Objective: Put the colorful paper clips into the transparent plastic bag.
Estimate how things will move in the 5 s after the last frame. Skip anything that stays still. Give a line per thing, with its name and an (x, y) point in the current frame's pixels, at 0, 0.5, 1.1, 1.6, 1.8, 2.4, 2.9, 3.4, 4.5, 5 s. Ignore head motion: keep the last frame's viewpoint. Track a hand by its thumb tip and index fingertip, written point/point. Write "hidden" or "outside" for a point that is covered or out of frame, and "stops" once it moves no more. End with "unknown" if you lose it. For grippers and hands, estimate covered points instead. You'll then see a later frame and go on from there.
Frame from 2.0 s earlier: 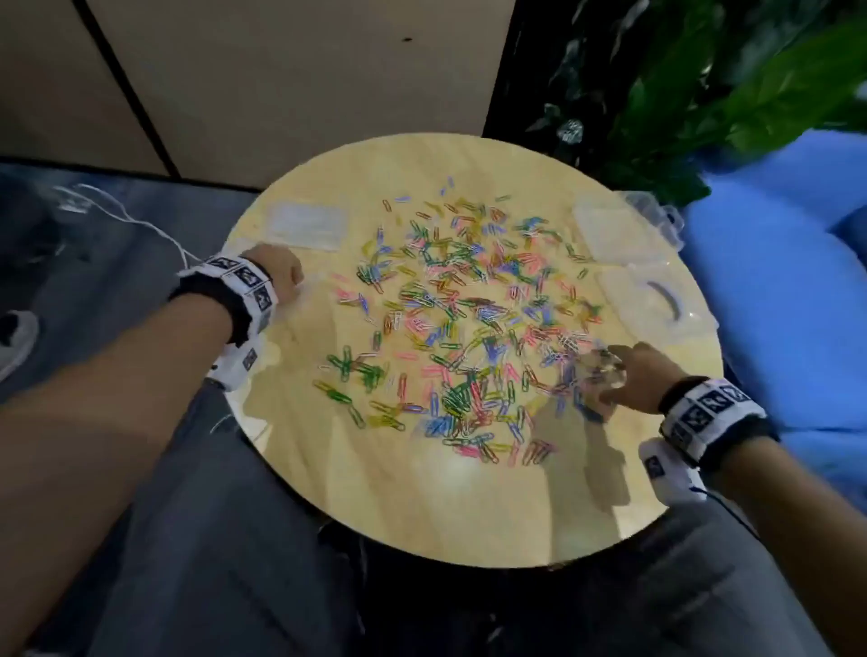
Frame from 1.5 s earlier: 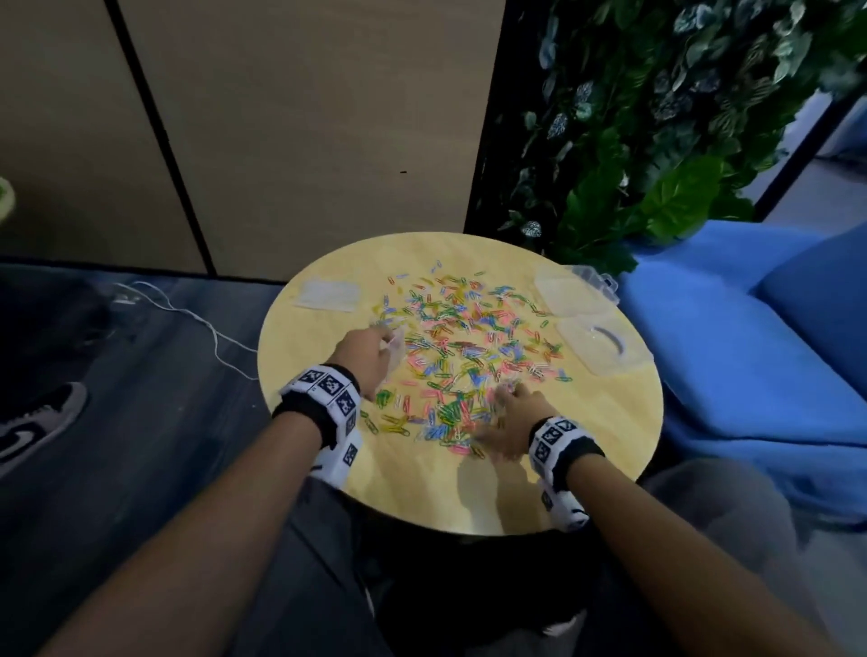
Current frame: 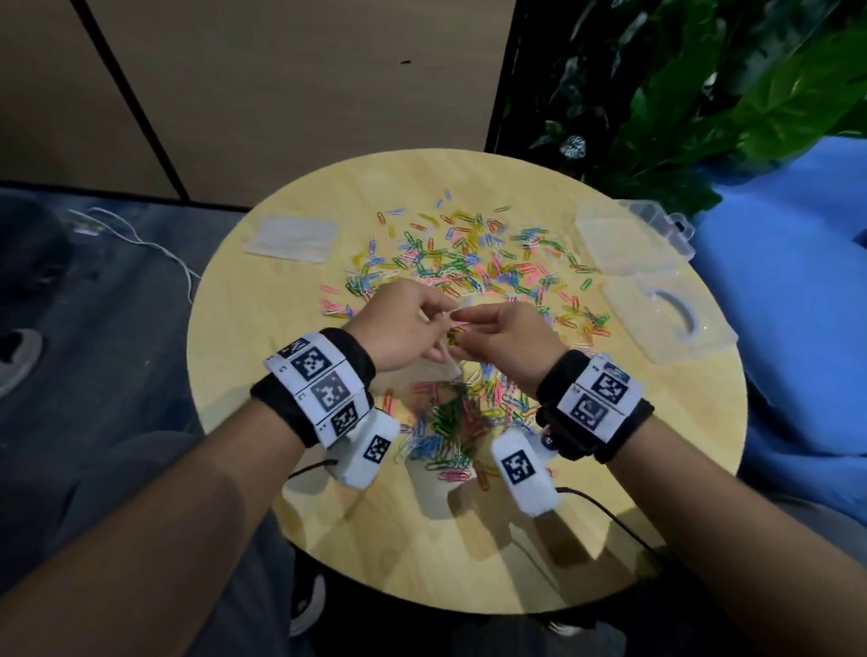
transparent plastic bag: (433, 363) (448, 369) (444, 347) (449, 352) (448, 349) (443, 366) (443, 377) (448, 347) (441, 355) (434, 373)
pile of colorful paper clips: (458, 312) (458, 312) (468, 319) (466, 316) (469, 315) (463, 289) (463, 289) (473, 317) (471, 297) (471, 297)
left hand: (445, 318)/(452, 303) (461, 331)/(468, 308) (443, 325)/(452, 303) (446, 330)/(457, 311) (443, 327)/(454, 308) (449, 324)/(459, 309) (456, 334)/(470, 321) (442, 322)/(458, 300) (432, 331)/(440, 319) (441, 324)/(448, 320)
right hand: (460, 336)/(455, 321) (482, 330)/(470, 329) (560, 357)/(560, 349) (560, 352)/(556, 364) (575, 334)/(576, 337) (468, 330)/(460, 333) (488, 365)/(465, 378) (558, 398)/(580, 350) (516, 300)/(504, 299) (453, 346)/(444, 337)

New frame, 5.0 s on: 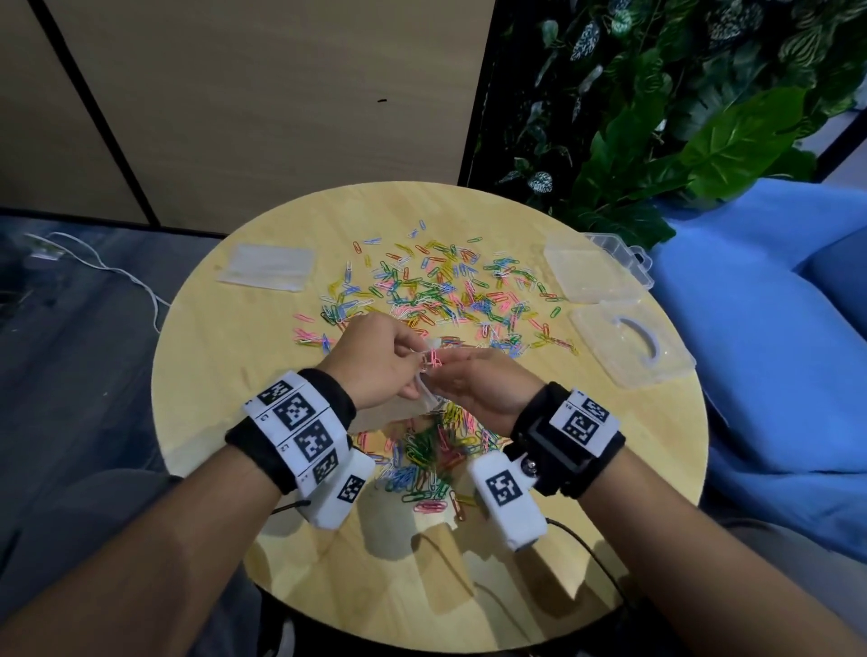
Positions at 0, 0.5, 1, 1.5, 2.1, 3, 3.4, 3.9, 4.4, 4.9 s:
transparent plastic bag: (409, 402) (409, 405) (409, 381) (418, 388) (411, 388) (408, 402) (410, 377) (405, 379) (407, 375) (403, 384)
pile of colorful paper clips: (439, 325) (439, 325) (439, 325) (454, 351) (445, 342) (438, 324) (438, 324) (445, 334) (442, 326) (440, 319)
right hand: (428, 375)/(419, 366) (438, 383)/(415, 386) (468, 360)/(449, 352) (504, 518)/(510, 433) (471, 418)/(460, 427) (442, 382)/(436, 376) (522, 358)/(505, 344) (454, 430)/(450, 382) (473, 388)/(466, 379) (450, 344)/(433, 339)

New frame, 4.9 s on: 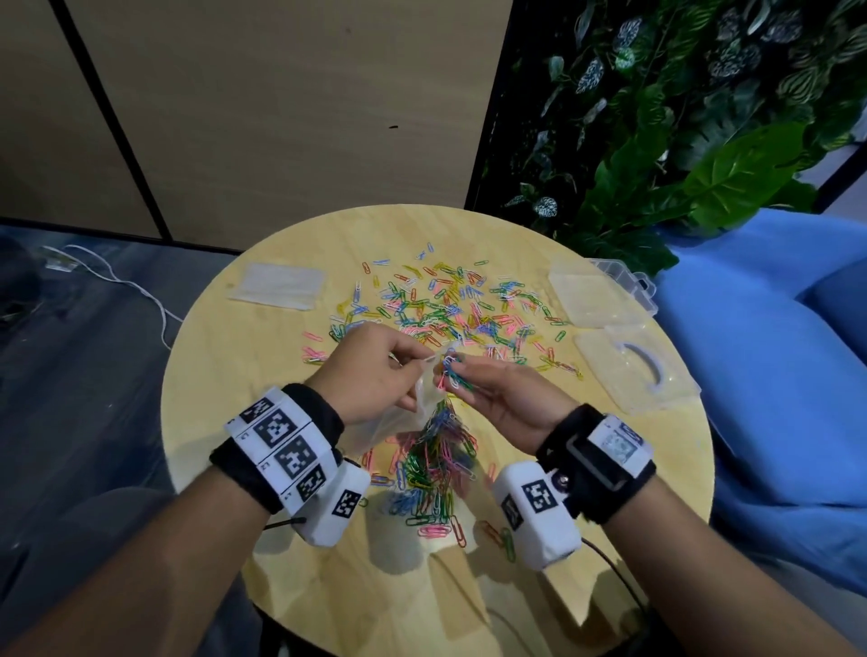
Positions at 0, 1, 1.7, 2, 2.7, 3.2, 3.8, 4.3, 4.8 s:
transparent plastic bag: (410, 406) (419, 427) (412, 394) (411, 392) (416, 396) (398, 416) (410, 398) (404, 390) (410, 389)
pile of colorful paper clips: (450, 339) (450, 339) (464, 353) (459, 348) (447, 337) (447, 337) (447, 337) (456, 340) (456, 342)
left hand: (420, 359)/(434, 356) (440, 375)/(450, 378) (407, 355)/(422, 353) (407, 353)/(417, 352) (414, 359)/(427, 360) (421, 359)/(435, 361) (409, 352)/(424, 355) (402, 344)/(416, 346) (406, 346)/(417, 349)
right hand: (457, 368)/(440, 361) (479, 420)/(441, 430) (429, 520)/(439, 475) (437, 465)/(420, 433) (495, 350)/(484, 343) (444, 383)/(442, 365) (463, 381)/(449, 381) (416, 475)/(421, 411) (474, 407)/(471, 400)

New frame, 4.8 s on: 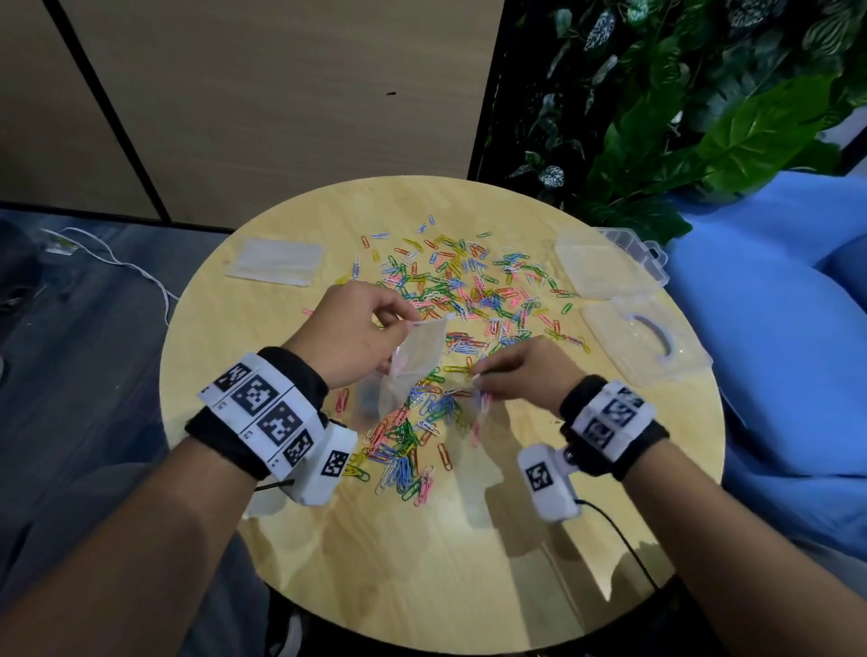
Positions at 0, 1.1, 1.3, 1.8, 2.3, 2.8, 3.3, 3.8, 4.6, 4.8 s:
transparent plastic bag: (410, 363) (400, 354) (396, 353) (399, 357) (403, 358) (329, 347) (206, 325) (230, 339) (279, 347) (272, 364)
pile of colorful paper clips: (458, 314) (453, 312) (454, 313) (454, 313) (446, 310) (446, 310) (384, 317) (401, 325) (357, 308) (357, 308)
left hand: (405, 319)/(417, 321) (393, 308)/(409, 309) (385, 305)/(401, 305) (390, 313)/(404, 311) (402, 313)/(413, 316) (315, 270)/(330, 272) (176, 264)/(189, 264) (212, 284)/(226, 283) (275, 309)/(286, 312) (281, 304)/(290, 308)
right hand: (477, 380)/(474, 374) (470, 361)/(464, 350) (431, 452)/(444, 385) (448, 425)/(433, 424) (468, 317)/(461, 301) (349, 301)/(334, 300) (272, 412)/(268, 388) (322, 447)/(310, 444) (334, 279)/(336, 268) (302, 308)/(306, 298)

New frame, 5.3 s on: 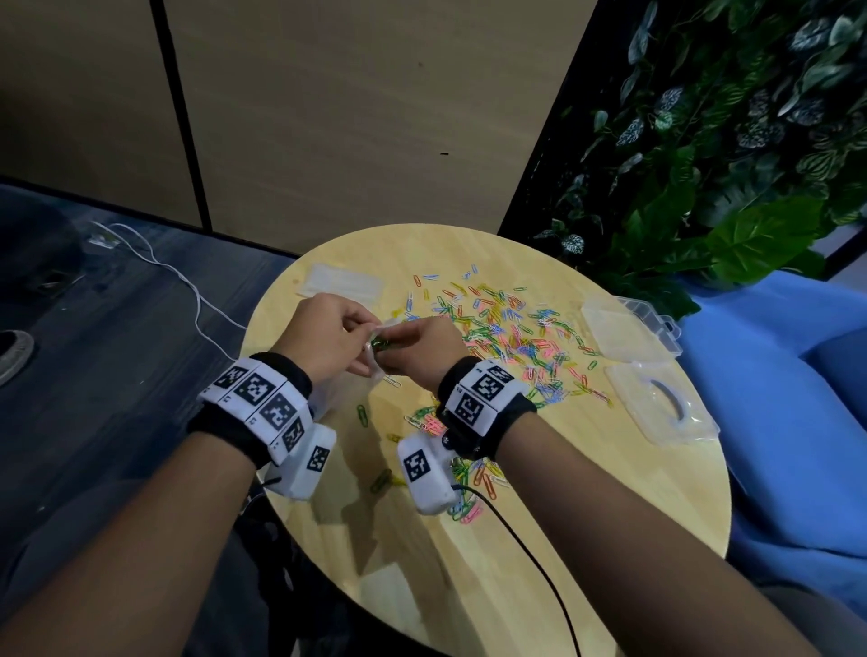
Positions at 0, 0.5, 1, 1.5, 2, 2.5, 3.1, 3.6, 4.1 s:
transparent plastic bag: (347, 385) (353, 369) (344, 356) (368, 371) (377, 383) (365, 399) (386, 386) (390, 389) (380, 396)
pile of colorful paper clips: (493, 343) (493, 343) (480, 354) (490, 354) (490, 346) (490, 346) (489, 353) (490, 354) (487, 348)
left hand: (372, 326)/(380, 330) (367, 319)/(372, 322) (345, 314)/(350, 318) (377, 334)/(383, 338) (390, 339)/(399, 343) (394, 344)/(404, 350) (391, 346)/(403, 351) (397, 349)/(405, 354) (398, 349)/(408, 354)
right hand: (379, 359)/(373, 344) (398, 336)/(387, 336) (375, 509)/(364, 452) (464, 452)/(454, 457) (429, 337)/(427, 327) (408, 374)/(399, 392) (469, 512)/(481, 436) (480, 428)/(484, 438) (438, 355)/(430, 357)

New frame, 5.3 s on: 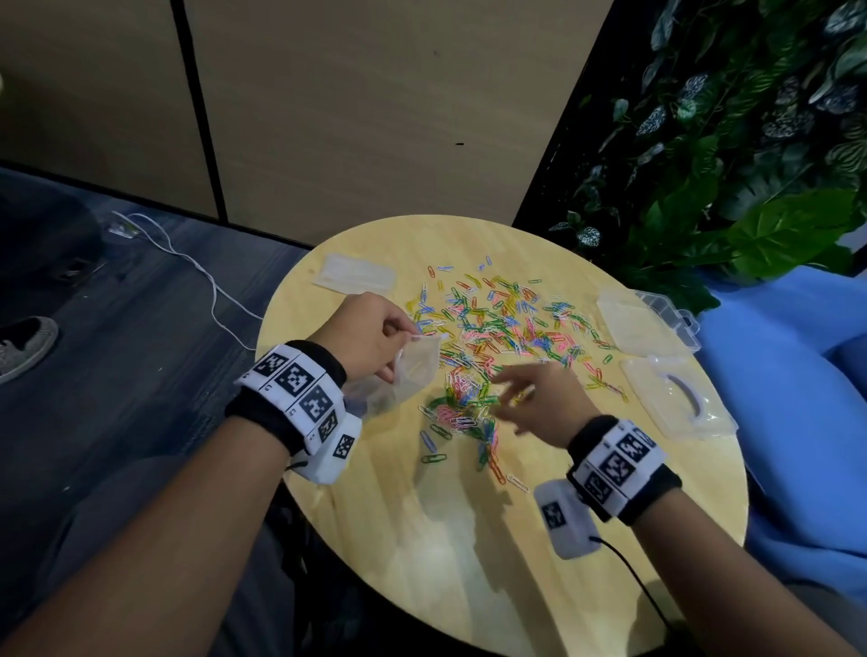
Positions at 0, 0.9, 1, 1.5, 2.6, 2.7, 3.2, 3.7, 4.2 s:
left hand: (403, 331)/(415, 338) (412, 337)/(421, 344) (410, 337)/(421, 344) (414, 329)/(423, 332) (387, 312)/(397, 317) (387, 314)/(399, 319) (390, 316)/(395, 319) (401, 325)/(412, 329) (406, 327)/(414, 329)
right hand: (490, 408)/(491, 379) (479, 397)/(474, 394) (492, 386)/(490, 383) (436, 348)/(431, 349) (462, 479)/(491, 416) (451, 462)/(478, 408) (465, 408)/(452, 410) (465, 336)/(456, 328) (428, 352)/(407, 353)

